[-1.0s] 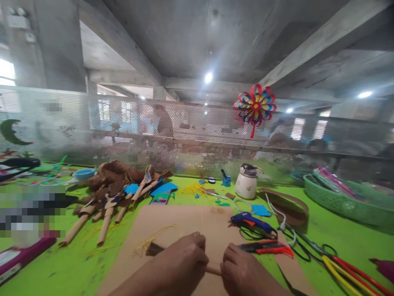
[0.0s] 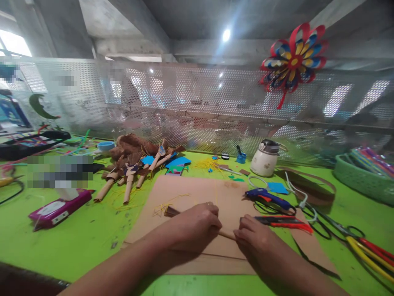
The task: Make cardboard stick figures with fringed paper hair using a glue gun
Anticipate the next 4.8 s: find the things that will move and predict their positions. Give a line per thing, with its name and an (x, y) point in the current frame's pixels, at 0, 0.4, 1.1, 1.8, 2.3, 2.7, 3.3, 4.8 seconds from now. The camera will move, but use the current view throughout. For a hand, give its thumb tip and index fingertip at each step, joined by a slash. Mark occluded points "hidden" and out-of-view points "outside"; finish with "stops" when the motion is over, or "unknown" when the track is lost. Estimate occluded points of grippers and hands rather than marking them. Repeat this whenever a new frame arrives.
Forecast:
left hand: (217, 228)/(218, 238) (219, 227)/(216, 238) (220, 226)/(218, 238) (210, 224)/(214, 228) (208, 223)/(214, 226) (207, 220)/(212, 228) (208, 222)/(214, 224) (209, 222)/(213, 221)

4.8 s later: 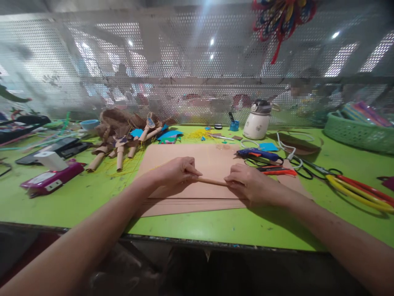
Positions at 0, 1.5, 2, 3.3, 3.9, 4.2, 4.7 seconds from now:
rolled cardboard stick with brown fringe and yellow string: (199, 179) (208, 148) (208, 151) (203, 153) (204, 150) (198, 148) (193, 141)
left hand: (197, 177)/(202, 178) (184, 144)/(187, 152) (210, 139)/(214, 143) (208, 146)/(213, 144) (209, 147)/(219, 145) (202, 144)/(212, 142) (195, 139)/(204, 138)
right hand: (231, 185)/(229, 188) (235, 172)/(230, 172) (234, 176)/(227, 174) (231, 146)/(226, 150) (208, 61)/(219, 72) (206, 47)/(210, 63) (203, 29)/(218, 58)

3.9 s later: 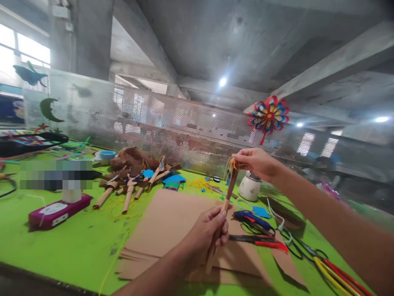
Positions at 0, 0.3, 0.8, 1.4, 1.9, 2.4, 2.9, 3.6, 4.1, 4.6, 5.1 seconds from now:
rolled cardboard stick with brown fringe and yellow string: (223, 213) (219, 211) (214, 203) (210, 197) (210, 196) (209, 193) (203, 189) (200, 187) (197, 189) (207, 188) (218, 186)
left hand: (228, 212)/(232, 210) (223, 209)/(228, 206) (218, 203)/(222, 201) (212, 204)/(213, 193) (210, 205)/(213, 190) (210, 204)/(212, 187) (203, 198)/(205, 182) (200, 195)/(202, 183) (201, 190)/(197, 188) (210, 188)/(209, 193) (218, 222)/(222, 223)
right hand: (233, 157)/(238, 162) (233, 151)/(233, 156) (242, 163)/(247, 174) (305, 180)/(291, 187) (249, 163)/(251, 171) (255, 175)/(260, 178) (264, 176)/(253, 168) (295, 241)/(257, 194) outside (202, 228)/(201, 231) (212, 230)/(210, 240)

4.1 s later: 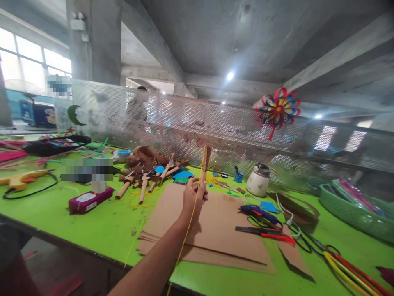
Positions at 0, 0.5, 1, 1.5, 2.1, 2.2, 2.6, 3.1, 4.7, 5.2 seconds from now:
rolled cardboard stick with brown fringe and yellow string: (203, 182) (212, 180) (221, 178) (217, 177) (212, 178) (211, 178) (212, 182) (207, 185) (191, 195) (194, 203)
left hand: (207, 182)/(203, 181) (213, 181)/(213, 185) (220, 209)/(224, 211) (196, 156)/(199, 152) (221, 170)/(216, 166) (221, 172)/(218, 172) (222, 175)/(219, 178) (213, 174)/(214, 176) (197, 191)/(201, 194) (200, 201)/(204, 205)
right hand: outside (207, 215)/(206, 219) (215, 216)/(214, 225) (211, 215)/(211, 224) (208, 213)/(207, 222) (208, 215)/(205, 224) (219, 202)/(215, 202) (214, 206)/(210, 216) (290, 176)/(282, 175) (291, 164)/(286, 166)

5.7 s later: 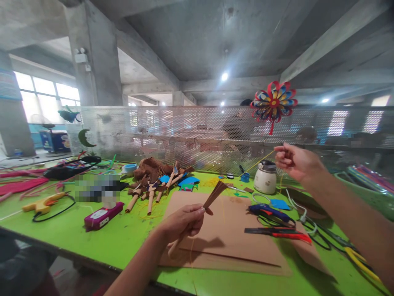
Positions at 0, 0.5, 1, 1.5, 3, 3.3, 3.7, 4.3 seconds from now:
rolled cardboard stick with brown fringe and yellow string: (198, 214) (196, 207) (201, 205) (203, 205) (199, 197) (195, 198) (196, 200) (201, 198)
left hand: (204, 210)/(211, 215) (199, 191)/(203, 191) (204, 186)/(208, 186) (205, 184)/(215, 184) (196, 184)/(205, 178) (191, 184)/(197, 174) (189, 185)/(196, 175) (192, 197)/(201, 191)

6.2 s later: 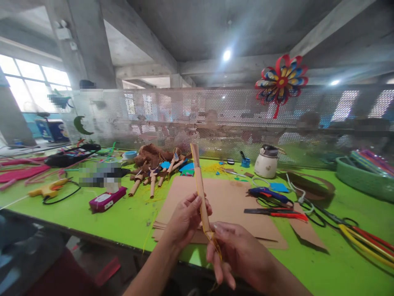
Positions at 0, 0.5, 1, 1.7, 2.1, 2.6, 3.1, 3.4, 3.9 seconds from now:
rolled cardboard stick with brown fringe and yellow string: (201, 191) (201, 191) (214, 192) (218, 196) (220, 197) (219, 194) (215, 193) (212, 195) (209, 190)
left hand: (203, 199)/(205, 201) (202, 202)/(206, 201) (215, 212)/(216, 207) (219, 217)/(218, 212) (220, 217)/(219, 215) (219, 217)/(217, 217) (218, 214)/(216, 211) (217, 215)/(214, 211) (209, 213)/(206, 200)
right hand: (214, 227)/(207, 239) (219, 219)/(217, 226) (210, 194)/(210, 196) (217, 189)/(217, 191) (220, 188)/(223, 194) (219, 187)/(219, 193) (212, 199)/(216, 206) (210, 201)/(211, 207) (207, 210)/(202, 211)

